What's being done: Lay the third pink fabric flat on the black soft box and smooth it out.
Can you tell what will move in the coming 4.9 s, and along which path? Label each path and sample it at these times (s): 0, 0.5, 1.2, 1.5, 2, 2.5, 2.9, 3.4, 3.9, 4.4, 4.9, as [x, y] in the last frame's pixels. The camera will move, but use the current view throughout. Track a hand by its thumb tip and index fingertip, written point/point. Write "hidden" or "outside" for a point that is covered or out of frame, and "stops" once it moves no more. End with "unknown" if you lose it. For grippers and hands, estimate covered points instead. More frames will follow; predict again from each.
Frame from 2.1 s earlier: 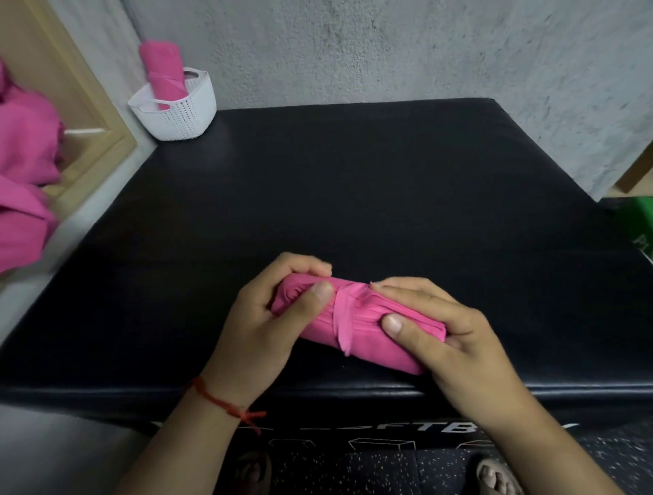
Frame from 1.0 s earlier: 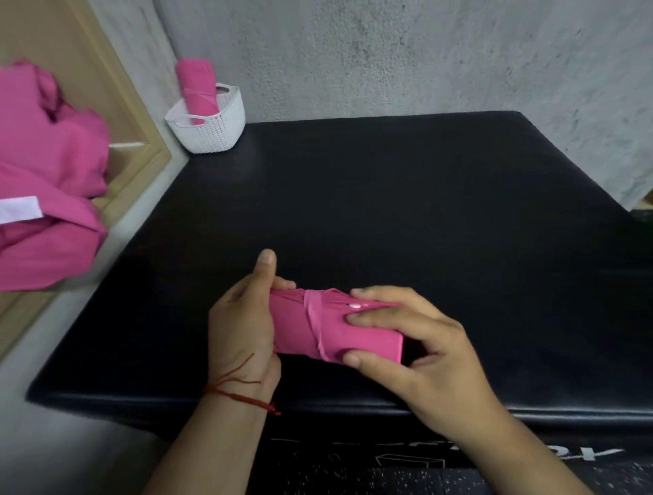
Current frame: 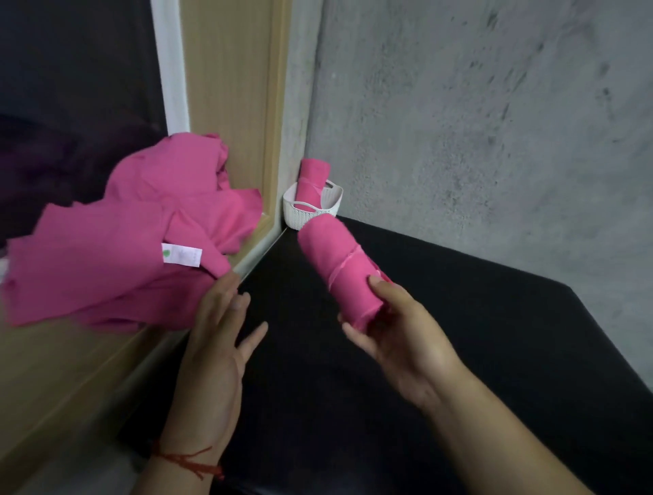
rolled pink fabric: [345, 269] [327, 168] [325, 194] stops
pink fabric with white tag: [133, 260] [133, 260] [133, 260] [133, 260] [159, 251] [263, 307] [389, 375] [453, 395] [450, 403] [451, 387] [454, 403]
left hand: [245, 301]/[244, 270] [213, 304]/[222, 274] [150, 294]/[167, 268] [102, 292]/[104, 280] [86, 296]/[94, 285] [210, 328]/[188, 301] [372, 373]/[365, 339] [470, 378]/[461, 374] [446, 299]/[439, 311] [502, 270]/[493, 269] [474, 414]/[476, 418]
right hand: [368, 285]/[360, 279] [317, 199]/[309, 205] [264, 208]/[258, 208] [135, 265]/[158, 211] [169, 256]/[164, 251] [310, 270]/[304, 268] [467, 343]/[465, 339] [550, 432]/[558, 414] [574, 455]/[580, 430] [574, 452]/[594, 424] [574, 463]/[579, 424]

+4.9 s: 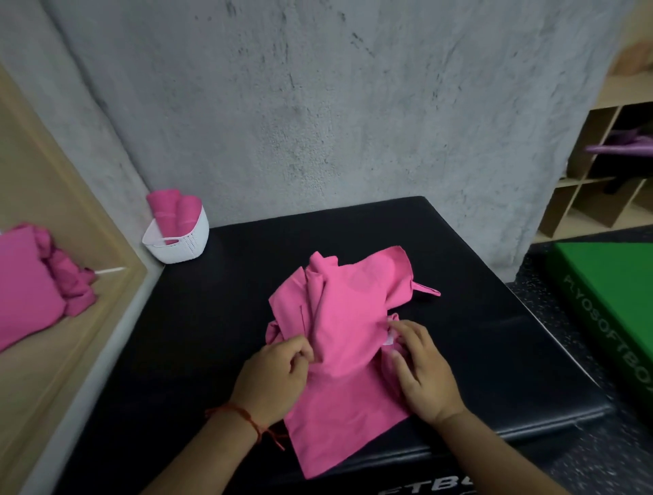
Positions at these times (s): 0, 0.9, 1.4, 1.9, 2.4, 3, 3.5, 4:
pink fabric with white tag: [342, 342] [335, 349] [324, 351] [303, 372] [292, 340] [325, 368] [337, 359] [321, 279]
left hand: [302, 358]/[308, 359] [208, 272]/[205, 287] [342, 334]/[344, 348] [289, 367]/[296, 366] [125, 338]/[134, 348] [264, 424]/[236, 347] [258, 379]/[270, 363] [288, 248]/[280, 227]
right hand: [389, 350]/[386, 322] [394, 353]/[390, 331] [345, 356]/[336, 352] [335, 390]/[318, 337] [417, 284]/[446, 297] [388, 336]/[406, 277] [400, 362]/[412, 350] [362, 326]/[359, 291]

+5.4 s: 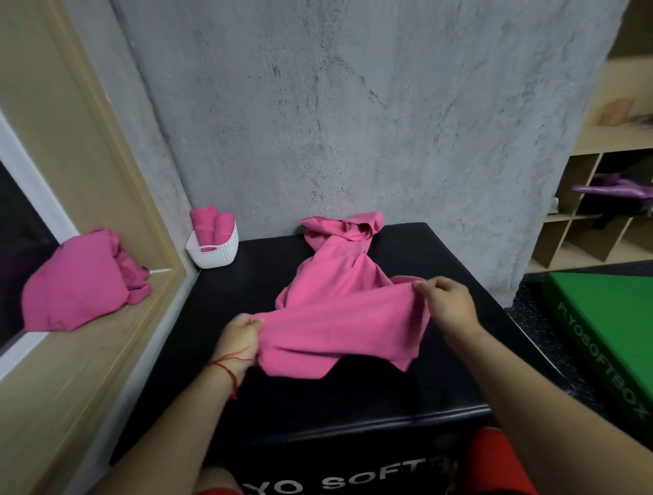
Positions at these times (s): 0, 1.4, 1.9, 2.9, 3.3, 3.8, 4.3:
pink fabric with white tag: [342, 301] [364, 354] [369, 363] [351, 339] [349, 337] [350, 354] [347, 364]
left hand: [259, 321]/[262, 326] [251, 404]/[229, 386] [214, 402]/[214, 407] [273, 305]/[271, 314] [180, 327]/[168, 335] [260, 368]/[238, 358] [227, 390]/[235, 387]
right hand: [419, 285]/[423, 298] [521, 338]/[527, 347] [498, 371]/[522, 379] [413, 300]/[413, 306] [503, 302]/[508, 303] [478, 336]/[484, 330] [492, 358]/[498, 370]

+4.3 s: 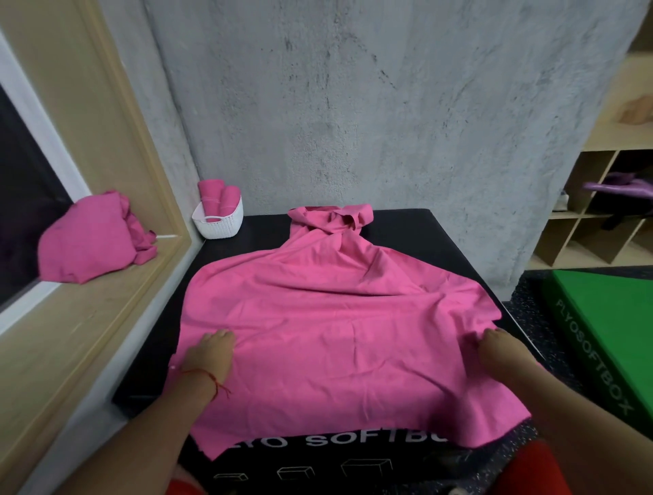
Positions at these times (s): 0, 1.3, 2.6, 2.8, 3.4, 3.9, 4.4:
pink fabric with white tag: [337, 332] [332, 331] [326, 283] [327, 280] [326, 280] [328, 287] [326, 289]
left hand: [222, 346]/[230, 345] [269, 366]/[266, 345] [292, 246]/[286, 252] [283, 238]/[281, 245] [266, 239]/[253, 233] [262, 245]/[255, 243] [281, 250]/[291, 248]
right hand: [477, 336]/[482, 349] [454, 340]/[455, 336] [363, 248]/[358, 249] [364, 241]/[364, 245] [383, 234]/[387, 224] [384, 238]/[384, 236] [354, 245]/[350, 242]

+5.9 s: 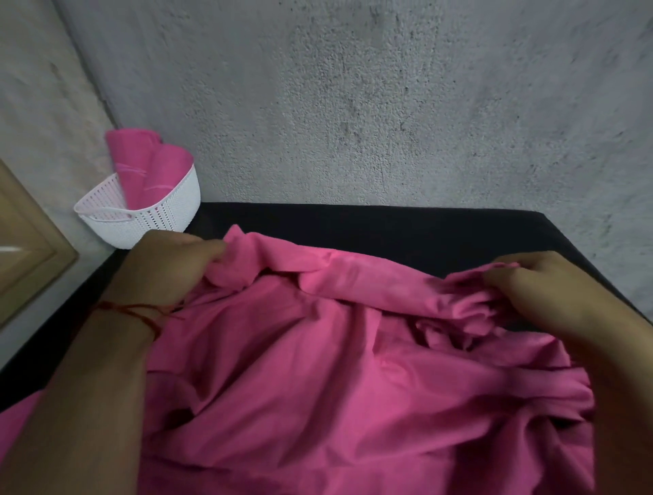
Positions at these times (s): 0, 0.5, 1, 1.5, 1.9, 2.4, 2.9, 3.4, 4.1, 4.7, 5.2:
pink fabric with white tag: [345, 393] [345, 359] [351, 362] [353, 389] [371, 413] outside outside outside [361, 434] [368, 417] [376, 443]
left hand: [226, 248]/[195, 272] [260, 240]/[244, 194] [298, 294]/[286, 265] [290, 294]/[283, 268] [257, 484]/[242, 405] outside outside outside outside outside outside
right hand: [487, 277]/[461, 288] [510, 222]/[533, 178] [464, 272]/[454, 246] [566, 393]/[542, 354] outside/[613, 475] outside outside outside [614, 361]/[601, 354] [621, 326]/[613, 312] [531, 398]/[535, 360]

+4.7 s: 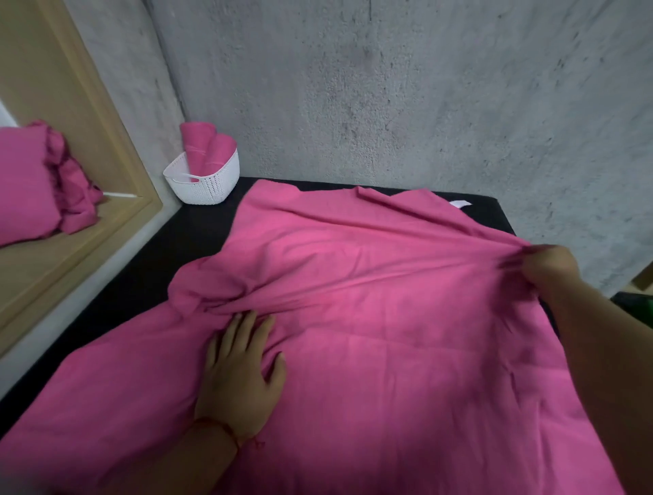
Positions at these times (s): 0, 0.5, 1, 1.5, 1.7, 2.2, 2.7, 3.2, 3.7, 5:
pink fabric with white tag: [347, 332] [342, 331] [325, 333] [326, 326] [333, 322] [342, 306] [353, 304] [345, 297] [342, 300] [335, 343]
left hand: [278, 359]/[268, 323] [281, 364]/[276, 331] [216, 279]/[195, 281] [178, 256]/[172, 271] [237, 230]/[228, 244] [301, 233]/[303, 234] [309, 220]/[295, 227] [254, 169]/[246, 157] [299, 254]/[290, 238] [266, 319]/[262, 290]
right hand: [517, 272]/[516, 265] [428, 292]/[439, 277] [389, 313]/[416, 284] [386, 313]/[406, 283] [388, 314]/[404, 287] [389, 317]/[404, 291] [387, 316]/[402, 292] [388, 317]/[406, 288] [389, 313]/[413, 278] [393, 423]/[420, 385]

